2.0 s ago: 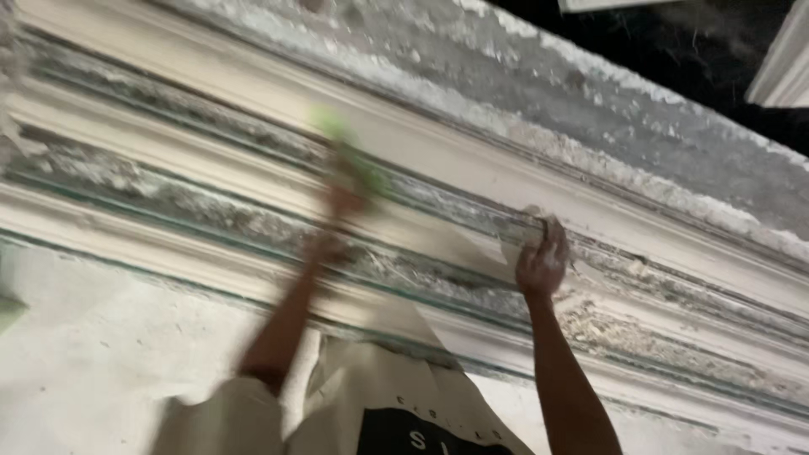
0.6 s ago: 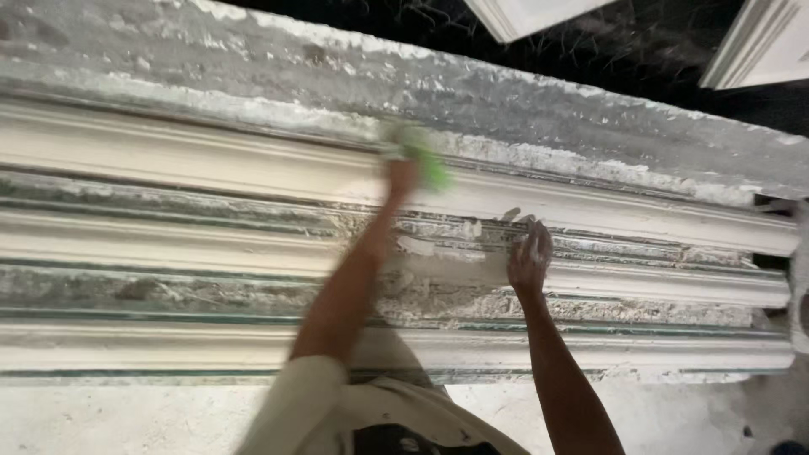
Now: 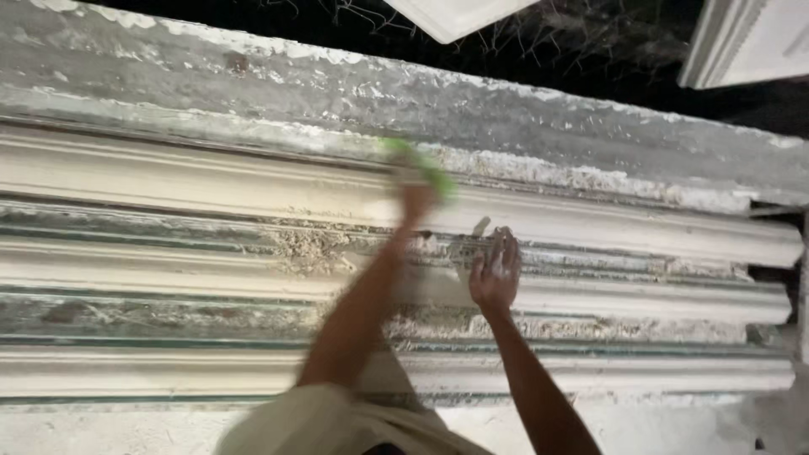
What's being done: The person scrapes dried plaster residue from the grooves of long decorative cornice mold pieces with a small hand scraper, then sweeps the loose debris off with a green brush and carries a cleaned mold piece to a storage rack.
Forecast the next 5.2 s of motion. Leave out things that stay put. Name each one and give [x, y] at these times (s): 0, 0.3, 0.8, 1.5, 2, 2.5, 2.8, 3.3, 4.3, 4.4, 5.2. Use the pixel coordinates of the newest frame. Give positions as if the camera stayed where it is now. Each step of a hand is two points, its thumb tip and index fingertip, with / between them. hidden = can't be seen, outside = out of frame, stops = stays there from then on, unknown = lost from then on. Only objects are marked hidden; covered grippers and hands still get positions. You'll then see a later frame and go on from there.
green hand brush: [420, 169] [458, 173] [491, 220] [466, 247] [284, 267] [113, 251] [455, 315] [304, 311] [313, 300] [260, 326] [492, 342]
left hand: [419, 159]/[382, 132] [447, 161]/[432, 118] [489, 200]/[473, 159] [469, 235]/[452, 190] [278, 244]/[244, 206] [123, 251]/[77, 209] [451, 289]/[438, 243] [324, 319]/[284, 275] [328, 307]/[272, 275] [293, 314]/[226, 297] [502, 343]/[471, 302]
right hand: [480, 249]/[502, 225] [484, 251]/[510, 225] [489, 244]/[516, 222] [501, 241]/[511, 217] [499, 310]/[506, 288] [513, 367]/[535, 346] [476, 332]/[495, 312] [471, 368]/[474, 349] [596, 366]/[586, 346] [600, 373]/[589, 352] [599, 364]/[582, 350]

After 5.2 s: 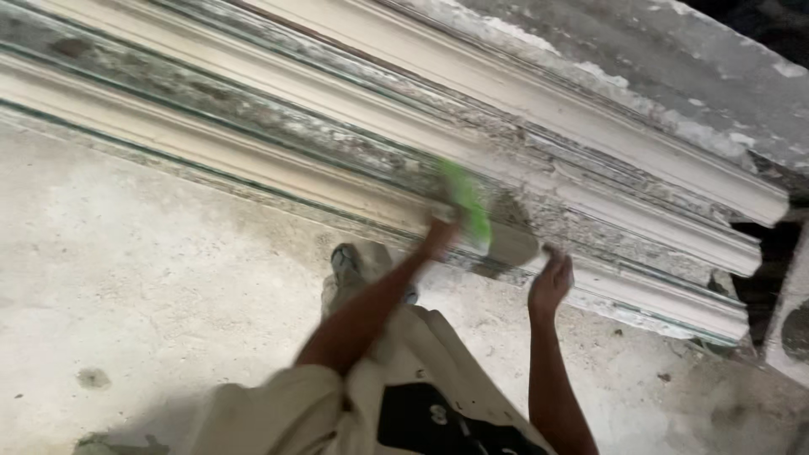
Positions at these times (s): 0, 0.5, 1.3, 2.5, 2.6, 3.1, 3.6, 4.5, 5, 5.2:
green hand brush: [464, 205] [329, 183] [458, 244] [337, 226] [454, 268] [402, 228] [447, 195] [364, 148] [460, 135] [319, 61]
left hand: [473, 204]/[453, 164] [322, 179]/[286, 139] [456, 225]/[446, 196] [325, 226]/[306, 208] [452, 268]/[436, 247] [415, 232]/[394, 211] [426, 191]/[420, 179] [365, 146]/[336, 120] [429, 120]/[430, 98] [317, 27]/[314, 20]
right hand: [562, 249]/[549, 242] [512, 263]/[498, 275] [482, 268]/[459, 268] [553, 315]/[528, 303] [563, 310]/[533, 297] [610, 331]/[592, 314] [610, 320]/[586, 318] [587, 225]/[605, 213] [584, 224]/[607, 222] [577, 222]/[601, 207]

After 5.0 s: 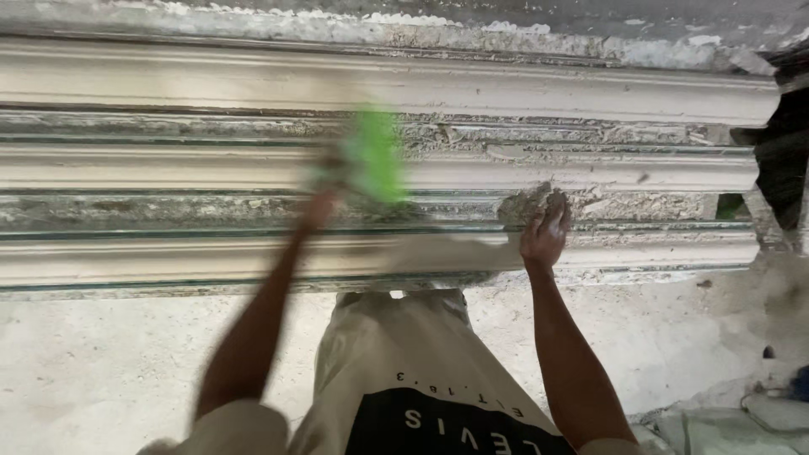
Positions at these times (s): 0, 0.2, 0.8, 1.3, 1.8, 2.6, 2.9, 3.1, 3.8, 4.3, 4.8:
green hand brush: [373, 154] [190, 142] [209, 88] [498, 149] [195, 70] [355, 42] [539, 64] [395, 26] [481, 30] [660, 82] [601, 104]
left hand: [331, 155]/[329, 125] [165, 115]/[168, 100] [154, 82]/[136, 36] [492, 134]/[470, 90] [164, 33]/[112, 14] [350, 12]/outside [543, 18]/outside outside [468, 15]/outside [659, 56]/[643, 20] [602, 83]/[579, 46]
right hand: [539, 197]/[567, 183] [530, 199]/[553, 173] [525, 195]/[550, 172] [543, 189]/[571, 161] [550, 121]/[567, 96] [548, 132]/[559, 110] [549, 135]/[565, 113] [645, 129]/[671, 97] [671, 125]/[689, 98] [670, 130]/[692, 99] [664, 119]/[677, 100]

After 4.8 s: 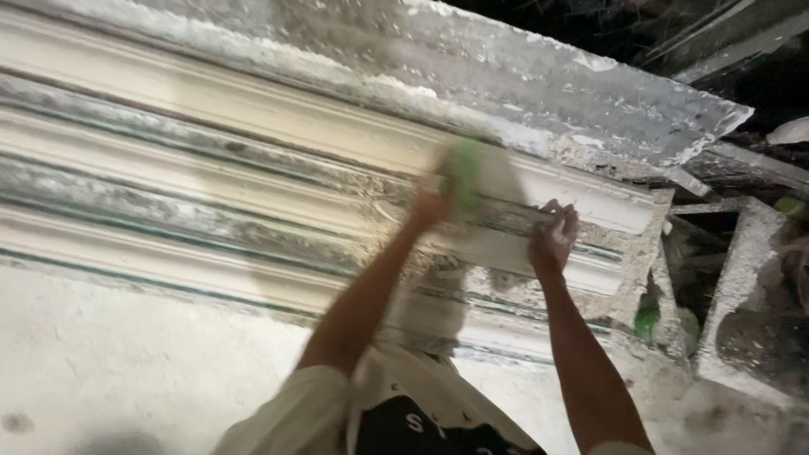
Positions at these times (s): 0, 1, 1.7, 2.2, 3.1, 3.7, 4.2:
green hand brush: [463, 177] [230, 161] [158, 168] [461, 270] [321, 296] [241, 303] [315, 310]
left hand: [462, 158]/[451, 118] [228, 146]/[189, 110] [144, 166]/[140, 142] [455, 262]/[442, 222] [324, 284]/[293, 251] [260, 305]/[228, 278] [329, 331]/[297, 306]
right hand: [539, 207]/[554, 192] [495, 287]/[531, 273] [494, 299]/[492, 305] [500, 285]/[519, 260] [531, 337]/[548, 315] [549, 380]/[528, 375] [577, 361]/[553, 351]

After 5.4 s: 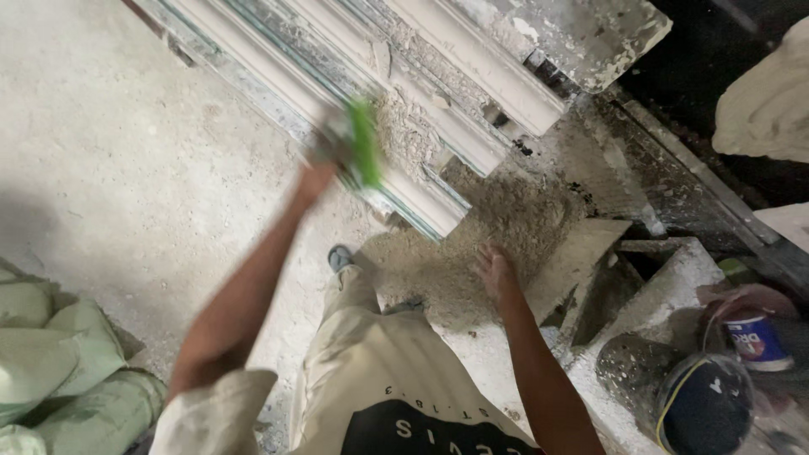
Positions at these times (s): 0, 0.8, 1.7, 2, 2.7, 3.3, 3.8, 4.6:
green hand brush: [359, 144] [316, 61] [448, 189] [374, 68] outside outside [449, 111] outside
left hand: [345, 135]/[329, 96] [327, 27]/[329, 15] [454, 176]/[456, 147] [364, 72]/[361, 40] outside outside [445, 111]/[435, 78] outside
right hand: [491, 224]/[483, 221] [513, 210]/[495, 214] [513, 190]/[495, 187] [531, 208]/[529, 207] [544, 173]/[546, 177] [545, 163]/[530, 170] [525, 170]/[521, 171] [454, 106]/[472, 85]

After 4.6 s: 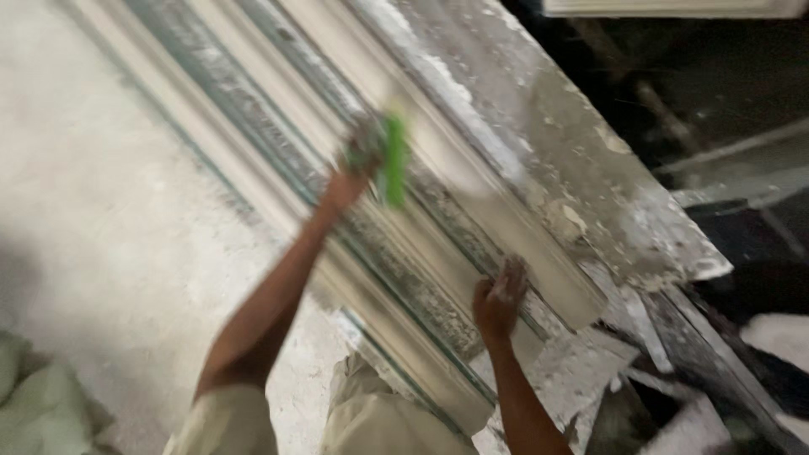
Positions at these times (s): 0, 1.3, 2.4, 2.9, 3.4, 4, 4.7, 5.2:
green hand brush: [388, 154] [519, 147] [466, 221] [488, 358] [277, 451] [187, 357] [78, 222] outside
left hand: [386, 151]/[382, 109] [542, 183]/[525, 138] [514, 233]/[497, 202] [475, 357]/[472, 332] outside/[259, 438] [161, 383]/[171, 359] [63, 252]/[72, 235] outside
right hand: [489, 272]/[509, 252] [617, 332]/[601, 320] [595, 338]/[584, 325] [590, 354]/[579, 336] [332, 359]/[299, 360] [228, 282]/[193, 287] [122, 168]/[98, 191] outside

